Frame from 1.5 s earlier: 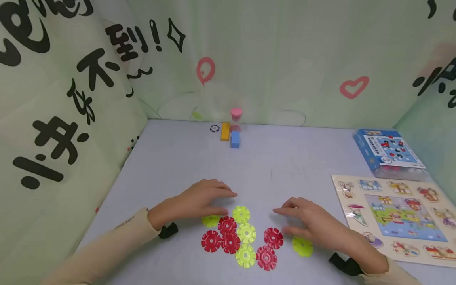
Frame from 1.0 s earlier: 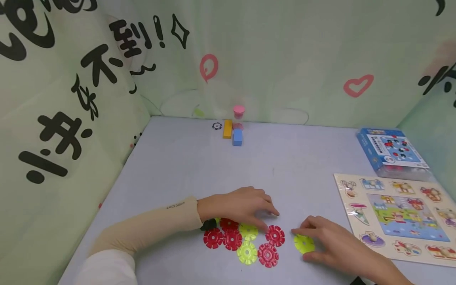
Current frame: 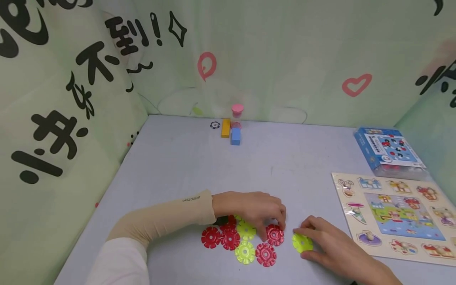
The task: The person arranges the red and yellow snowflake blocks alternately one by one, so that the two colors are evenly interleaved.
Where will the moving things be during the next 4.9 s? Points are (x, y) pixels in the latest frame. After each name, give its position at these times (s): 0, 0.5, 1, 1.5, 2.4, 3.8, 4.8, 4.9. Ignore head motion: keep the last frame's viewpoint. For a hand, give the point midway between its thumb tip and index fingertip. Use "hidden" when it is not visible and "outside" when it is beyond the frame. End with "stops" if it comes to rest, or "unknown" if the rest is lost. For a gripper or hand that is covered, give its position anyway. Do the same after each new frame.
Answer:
red snowflake block: (274, 235) (275, 236) (274, 234) (219, 165) (197, 151) (196, 150) (201, 150) (201, 150)
yellow snowflake block: (302, 241) (303, 242) (302, 242) (302, 243) (303, 245) (211, 152) stops
left hand: (280, 235) (282, 238) (282, 237) (230, 169) (207, 152) (206, 151) (215, 151) (218, 151)
right hand: (300, 243) (299, 244) (300, 243) (301, 245) (299, 246) (215, 153) (244, 196) (246, 205)

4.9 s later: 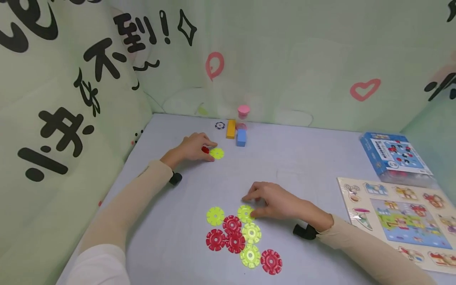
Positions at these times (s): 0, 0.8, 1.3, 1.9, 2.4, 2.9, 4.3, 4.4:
red snowflake block: (236, 242) (236, 242) (236, 242) (234, 237) (232, 230) (233, 228) (230, 155) (230, 155)
right hand: (251, 207) (249, 214) (233, 224) (237, 226) (234, 233) (234, 230) (233, 157) (234, 157)

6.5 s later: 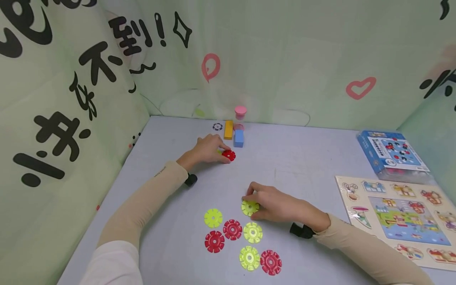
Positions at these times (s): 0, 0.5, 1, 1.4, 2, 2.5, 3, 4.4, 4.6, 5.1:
yellow snowflake block: (250, 207) (250, 180) (242, 156) (243, 158) (243, 157) (244, 158) (244, 158) (243, 158) (244, 158) (249, 156)
red snowflake block: (232, 230) (232, 230) (232, 230) (232, 230) (232, 229) (234, 230) (235, 231) (258, 159) stops
left hand: (236, 156) (236, 156) (235, 156) (236, 156) (251, 158) (250, 159) (250, 159) (250, 159) (251, 159) (265, 161)
right hand: (253, 209) (253, 181) (245, 158) (248, 162) (236, 230) (236, 232) (237, 233) (261, 160) (261, 160) (255, 197)

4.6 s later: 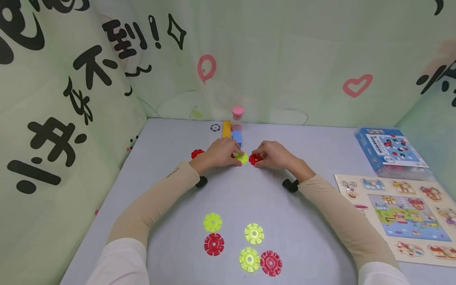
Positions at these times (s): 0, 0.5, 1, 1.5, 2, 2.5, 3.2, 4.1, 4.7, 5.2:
yellow snowflake block: (254, 234) (254, 234) (255, 231) (257, 231) (260, 232) (277, 167) (272, 160) stops
red snowflake block: (214, 244) (214, 244) (214, 244) (214, 244) (214, 244) (214, 244) (214, 244) (219, 244) (226, 248) (225, 251)
left hand: (249, 159) (263, 161) (266, 162) (266, 162) (265, 162) (265, 162) (265, 162) (276, 162) stops
right hand: (259, 160) (254, 197) (253, 234) (258, 236) (259, 236) (277, 171) (274, 163) (228, 252) stops

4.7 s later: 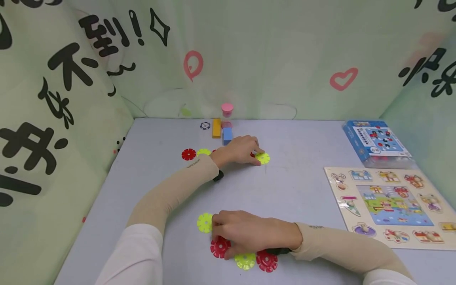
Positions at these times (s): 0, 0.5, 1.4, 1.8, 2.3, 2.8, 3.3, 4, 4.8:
red snowflake block: (220, 247) (220, 250) (281, 170) (278, 158) stops
yellow snowflake block: (205, 222) (205, 222) (205, 222) (205, 222) (205, 222) (205, 222) (208, 231) (211, 234) (238, 227)
left hand: (268, 158) (268, 158) (268, 159) (268, 159) (268, 158) (280, 159) (284, 161) stops
right hand: (224, 247) (224, 249) (280, 172) (281, 159) (276, 164) (218, 224) (214, 231) (216, 233) (242, 228)

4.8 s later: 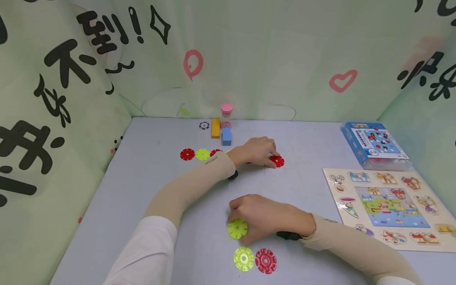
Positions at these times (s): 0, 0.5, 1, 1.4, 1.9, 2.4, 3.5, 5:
yellow snowflake block: (237, 228) (297, 164) (291, 161) stops
red snowflake block: (266, 260) (266, 260) (266, 260) (266, 260) (266, 260) (264, 260) (274, 249) (305, 162)
left hand: (283, 161) (283, 161) (283, 162) (283, 161) (293, 163) stops
right hand: (241, 229) (297, 166) (293, 163) (293, 161) (269, 235) (257, 254) (277, 249) (306, 160)

